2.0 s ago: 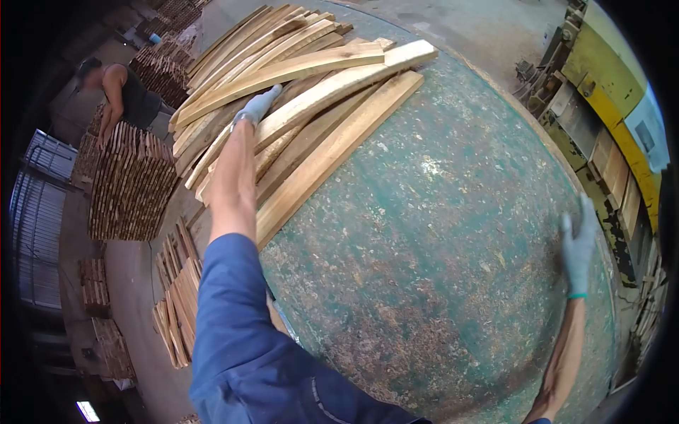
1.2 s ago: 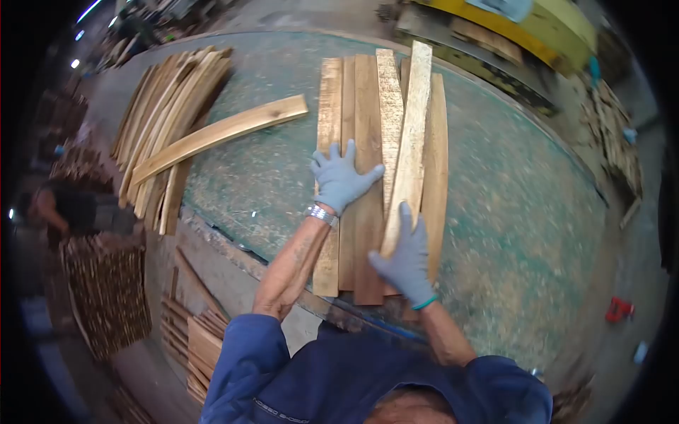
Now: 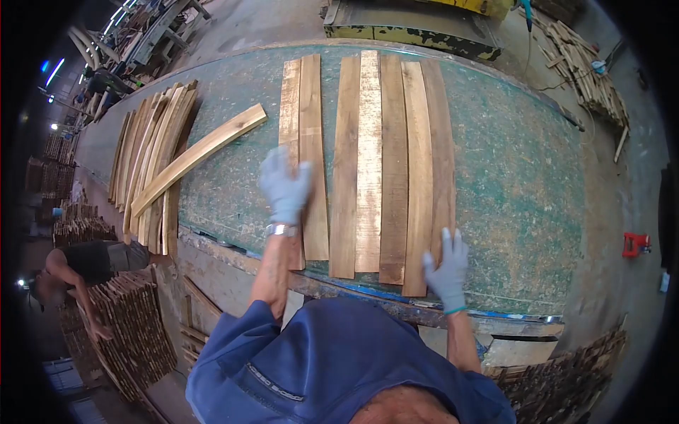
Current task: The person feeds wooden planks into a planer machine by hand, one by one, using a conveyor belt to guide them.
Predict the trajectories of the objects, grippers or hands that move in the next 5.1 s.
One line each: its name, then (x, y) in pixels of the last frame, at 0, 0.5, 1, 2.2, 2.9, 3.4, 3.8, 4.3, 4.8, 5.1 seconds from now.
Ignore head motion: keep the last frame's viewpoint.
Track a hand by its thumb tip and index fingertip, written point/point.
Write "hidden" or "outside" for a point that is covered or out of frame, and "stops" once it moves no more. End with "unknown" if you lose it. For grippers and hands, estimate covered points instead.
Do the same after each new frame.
bunch of wooden planks: (373, 164) (383, 158) (390, 157) (384, 96) (386, 29) (386, 21) (386, 17) (388, 21) (382, 11) (343, 6)
left hand: (306, 162)/(289, 149) (318, 159)/(293, 139) (316, 188)/(296, 163) (348, 210)/(349, 166) (369, 92)/(367, 56) (379, 58)/(371, 38) (380, 48)/(371, 29) (380, 36)/(372, 17) (360, 43)/(360, 23) (219, 105)/(208, 94)
right hand: (424, 256)/(448, 231) (400, 265)/(433, 237) (394, 284)/(420, 253) (404, 204)/(418, 166) (407, 87)/(418, 58) (405, 53)/(418, 38) (408, 44)/(418, 30) (408, 33)/(413, 20) (413, 24)/(419, 14) (418, 36)/(412, 20)

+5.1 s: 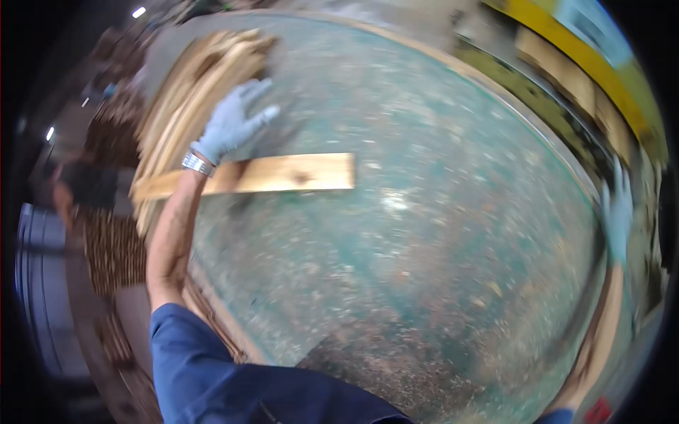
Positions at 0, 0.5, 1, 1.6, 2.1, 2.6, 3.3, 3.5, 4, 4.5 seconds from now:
light wooden plank with a knot: (244, 176) (306, 233) (392, 258) (394, 247) (447, 259) (459, 403) outside outside outside outside
bunch of wooden planks: (196, 106) (196, 106) (205, 126) (218, 161) (263, 223) (368, 352) outside outside outside outside
pale wooden plank: hidden (137, 157) (196, 115) (205, 163) (241, 241) (389, 378) (388, 421) outside (485, 420) outside
bunch of wooden planks: hidden hidden hidden (220, 141) (307, 152) (401, 236) (370, 212) (374, 202) (375, 211) (323, 131)
left hand: (277, 121)/(269, 85) (294, 214)/(295, 184) (161, 126)/(158, 132) (180, 148)/(183, 154) (232, 186)/(234, 189) (350, 280)/(343, 275) (384, 343)/(394, 293) (385, 356)/(393, 306) (384, 376)/(403, 350) (292, 243)/(310, 227)
right hand: (608, 183)/(617, 157) (340, 274)/(349, 221) (495, 276)/(512, 241) (408, 239)/(467, 229) (436, 226)/(485, 221) (437, 386)/(468, 369) (334, 404)/(401, 407) (349, 412)/(422, 402) outside outside

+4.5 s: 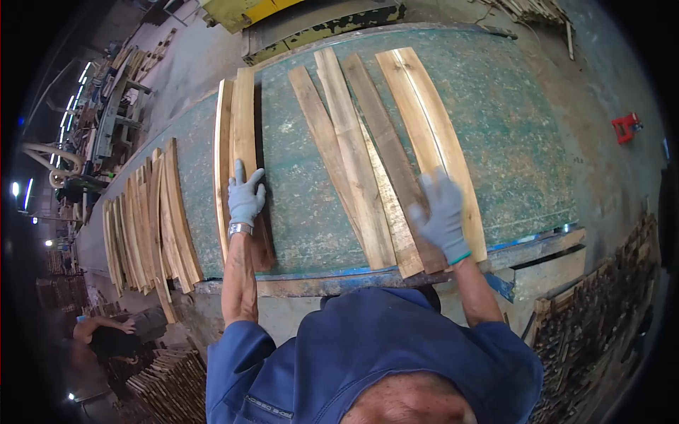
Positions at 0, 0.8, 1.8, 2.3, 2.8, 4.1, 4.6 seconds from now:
light wooden plank with a knot: (424, 148) (424, 149) (354, 122) (303, 41) (289, 23) (231, 37) (231, 37)
bunch of wooden planks: (361, 164) (361, 164) (301, 140) (271, 57) (272, 36) (247, 35) (247, 35)
pale wooden plank: (448, 143) (446, 143) (375, 112) (312, 30) (294, 17) (245, 28) (245, 28)
bunch of wooden planks: (240, 164) (231, 175) (231, 175) (231, 175) (231, 175) (256, 185) (257, 186)
left hand: (261, 186)/(261, 169) (293, 193)/(271, 176) (349, 258)/(334, 222) (309, 126)/(294, 101) (292, 69)/(280, 52) (218, 169)/(201, 163) (197, 193)/(197, 192)
right hand: (413, 206)/(420, 177) (454, 199)/(466, 172) (379, 233)/(382, 194) (336, 105)/(339, 76) (314, 56)/(317, 33) (231, 179)/(240, 146) (270, 179)/(276, 146)

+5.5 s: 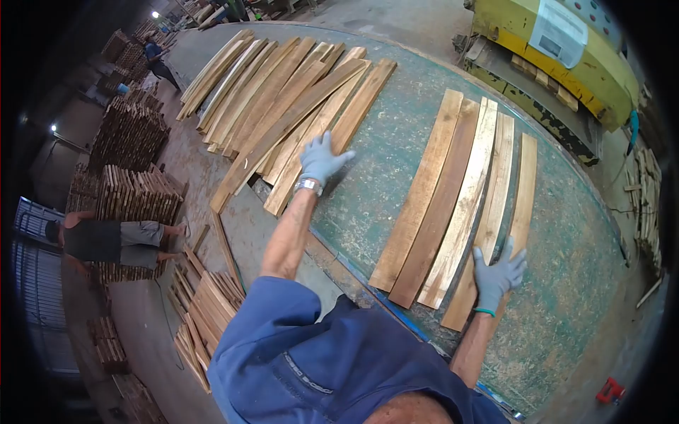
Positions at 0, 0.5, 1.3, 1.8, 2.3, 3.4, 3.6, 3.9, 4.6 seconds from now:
bunch of wooden planks: (467, 207) (445, 200) (469, 200) (499, 154) (522, 94) (514, 80) (508, 72) (507, 64) (507, 64)
brown wooden plank: (337, 132) (408, 161) (441, 164) (474, 118) (503, 69) (464, 47) (464, 47) (464, 47) hidden
bunch of wooden planks: (292, 122) (292, 122) (292, 122) (292, 122) (292, 122) (292, 122) (292, 122) (320, 125) (443, 177)
left hand: (356, 157)/(337, 134) (397, 194)/(386, 174) (397, 285)/(412, 244) (440, 225)/(458, 188) (503, 133)/(503, 104) (474, 79)/(471, 57) (304, 74)/(288, 69) (287, 108)/(276, 116) (440, 153)/(424, 143)
right hand: (479, 251)/(512, 239) (465, 263)/(490, 256) (416, 312)/(454, 300) (474, 240)/(501, 217) (518, 140)/(539, 130) (524, 106)/(541, 102) (518, 100)/(535, 91) (389, 129)/(400, 107) (395, 204)/(449, 189)

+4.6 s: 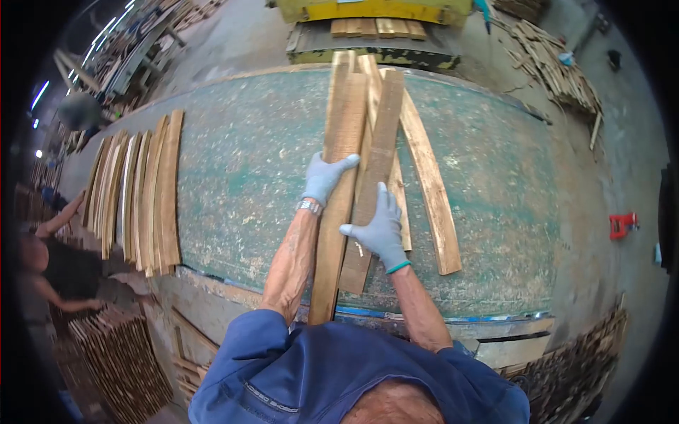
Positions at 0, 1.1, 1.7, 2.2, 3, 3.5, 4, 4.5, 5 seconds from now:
bunch of wooden planks: (371, 175) (362, 153) (325, 145) (331, 119) (332, 103) (331, 93) (321, 77) (317, 44) (312, 41)
left hand: (358, 157)/(336, 154) (265, 109)/(241, 99) (287, 148)/(277, 123) (314, 217)/(306, 181) (313, 171)/(307, 141) (314, 168)/(305, 137) (314, 152)/(302, 125) (314, 76)/(305, 60) (306, 67)/(297, 55)
right hand: (344, 229)/(385, 185) (406, 189)/(423, 165) (350, 214)/(373, 181) (346, 218)/(360, 184) (345, 201)/(351, 180) (359, 170)/(379, 138) (337, 156)/(358, 121) (337, 71)/(348, 57) (329, 64)/(346, 47)

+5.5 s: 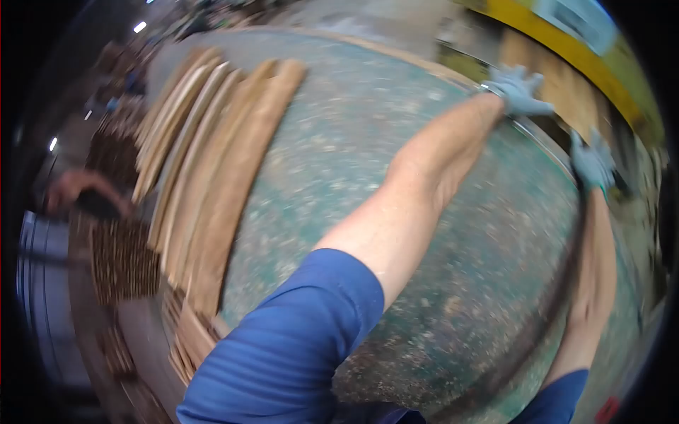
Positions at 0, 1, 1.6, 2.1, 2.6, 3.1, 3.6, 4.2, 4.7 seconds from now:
bunch of wooden planks: (557, 90) (540, 49) (540, 49) hidden hidden hidden hidden hidden hidden
brown wooden plank: hidden hidden (279, 210) (433, 347) (473, 358) (415, 348) (407, 365) stops
reddish wooden plank: (239, 175) (263, 191) (276, 250) (318, 373) (318, 373) (318, 373) (318, 373) (318, 373) (354, 358)
light wooden plank: hidden hidden hidden (374, 331) (377, 335) (324, 270) (341, 312) stops
grey-brown wooden plank: hidden hidden (256, 186) (285, 259) (342, 300) (301, 233) (328, 269) stops
rough brown wooden plank: hidden hidden (237, 241) (237, 241) (237, 241) (237, 241) (237, 241) (271, 236) (291, 237)
tan wooden plank: hidden hidden (104, 315) (104, 315) (104, 315) (104, 315) (191, 229) (247, 216) (247, 216)
pale-edged wooden plank: hidden hidden (191, 209) (191, 209) (191, 209) (191, 209) (191, 209) (194, 190) (224, 213)
left hand: (551, 111)/(535, 75) (181, 151)/(185, 159) (271, 216)/(242, 186) (305, 276)/(288, 243) (400, 363)/(404, 302) (348, 255)/(338, 216) (236, 257)/(210, 222) (209, 237)/(191, 212) (203, 215)/(199, 199)
right hand: (575, 133)/(595, 128) (201, 271)/(228, 226) (217, 310)/(270, 273) (388, 396)/(438, 390) (415, 409)/(445, 409) (348, 382)/(389, 382) (219, 344)/(228, 317) (244, 328)/(244, 306) (394, 386)/(439, 397)

